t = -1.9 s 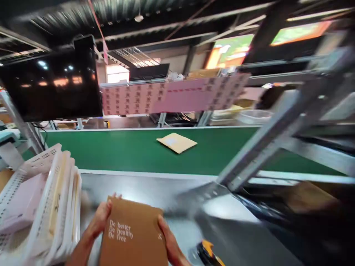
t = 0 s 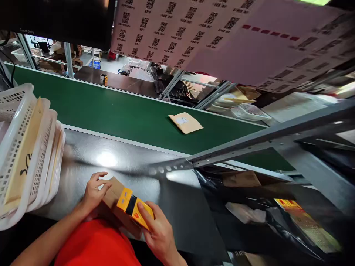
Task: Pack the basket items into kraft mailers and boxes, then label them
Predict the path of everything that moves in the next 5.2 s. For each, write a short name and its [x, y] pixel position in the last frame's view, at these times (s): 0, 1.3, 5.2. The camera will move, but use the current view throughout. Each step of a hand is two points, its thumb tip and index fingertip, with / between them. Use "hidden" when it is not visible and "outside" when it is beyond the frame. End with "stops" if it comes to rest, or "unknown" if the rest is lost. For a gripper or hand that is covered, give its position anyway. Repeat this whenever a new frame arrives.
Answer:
brown printed cardboard box: [119, 203] [114, 199] [116, 196]
yellow tape dispenser: [135, 208] [124, 205] [165, 198]
left hand: [112, 183]/[111, 184] [104, 183]/[100, 189] [98, 176]/[101, 174]
right hand: [146, 222]/[135, 203] [133, 221]/[124, 204] [100, 183]/[101, 181]

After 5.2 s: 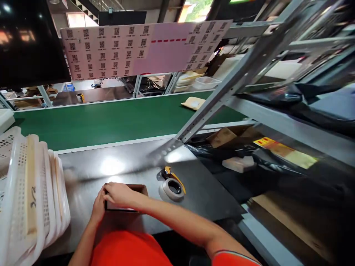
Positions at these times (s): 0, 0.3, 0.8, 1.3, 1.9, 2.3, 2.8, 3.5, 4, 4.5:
brown printed cardboard box: [126, 199] [127, 199] [125, 196] [138, 208] [124, 202] [120, 202] [120, 202] [126, 211] [136, 207] [133, 203]
yellow tape dispenser: [172, 185] [172, 185] [172, 185] [168, 191] [143, 202] [145, 204] [136, 205] [129, 200] [189, 229] [174, 224]
left hand: [104, 188]/[107, 185] [121, 203]/[116, 203] [114, 201]/[116, 190] [126, 202]/[130, 200] [122, 192]/[130, 198] [120, 191]/[123, 199] [103, 186]/[107, 192] [121, 180]/[122, 191] [120, 181]/[119, 195] [120, 179]/[117, 193]
right hand: [107, 192]/[107, 191] [135, 207]/[140, 189] [146, 183]/[145, 180] [175, 192]/[171, 182] [156, 210]/[141, 197] [156, 217]/[141, 203] [147, 212]/[133, 200] [140, 211]/[128, 198] [212, 241]/[189, 228] [192, 235]/[176, 223]

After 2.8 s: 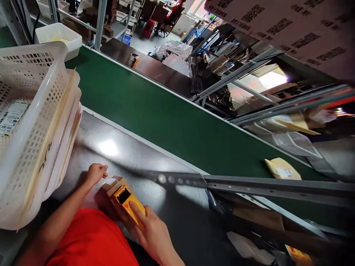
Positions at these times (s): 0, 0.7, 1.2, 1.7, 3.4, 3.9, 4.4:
brown printed cardboard box: [115, 198] [118, 207] [129, 210] [126, 202] [114, 176] stops
yellow tape dispenser: [128, 204] [125, 197] [162, 255] [147, 236] hidden hidden [177, 220]
white shipping label: [12, 117] hidden hidden hidden hidden [93, 161] [126, 206]
left hand: [107, 166]/[107, 173] [128, 174]/[121, 181] [127, 176]/[118, 185] [129, 174]/[117, 183] unknown
right hand: [138, 223]/[130, 201] [134, 221]/[128, 199] outside/[166, 259] [161, 261]/[153, 240] unknown

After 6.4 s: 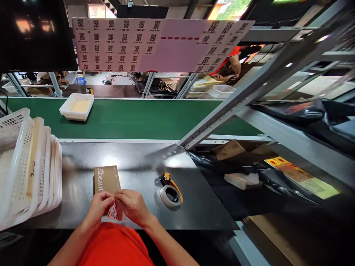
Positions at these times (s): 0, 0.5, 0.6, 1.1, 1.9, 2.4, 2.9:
white shipping label: [115, 211] [115, 215] [114, 209] [112, 211] [110, 222] [109, 216] [111, 190]
white label backing paper: hidden hidden hidden hidden hidden [102, 230] [85, 226]
left hand: [118, 198]/[114, 201] [116, 199]/[114, 200] [114, 200]/[114, 197] [114, 197]/[117, 197] [113, 204]/[114, 209] [106, 202]/[101, 208] [82, 220]/[80, 228]
right hand: [117, 197]/[114, 197] [118, 199]/[116, 202] [122, 196]/[120, 199] [116, 197]/[112, 198] [113, 206]/[111, 207] [118, 211]/[115, 218] [108, 180]/[101, 174]

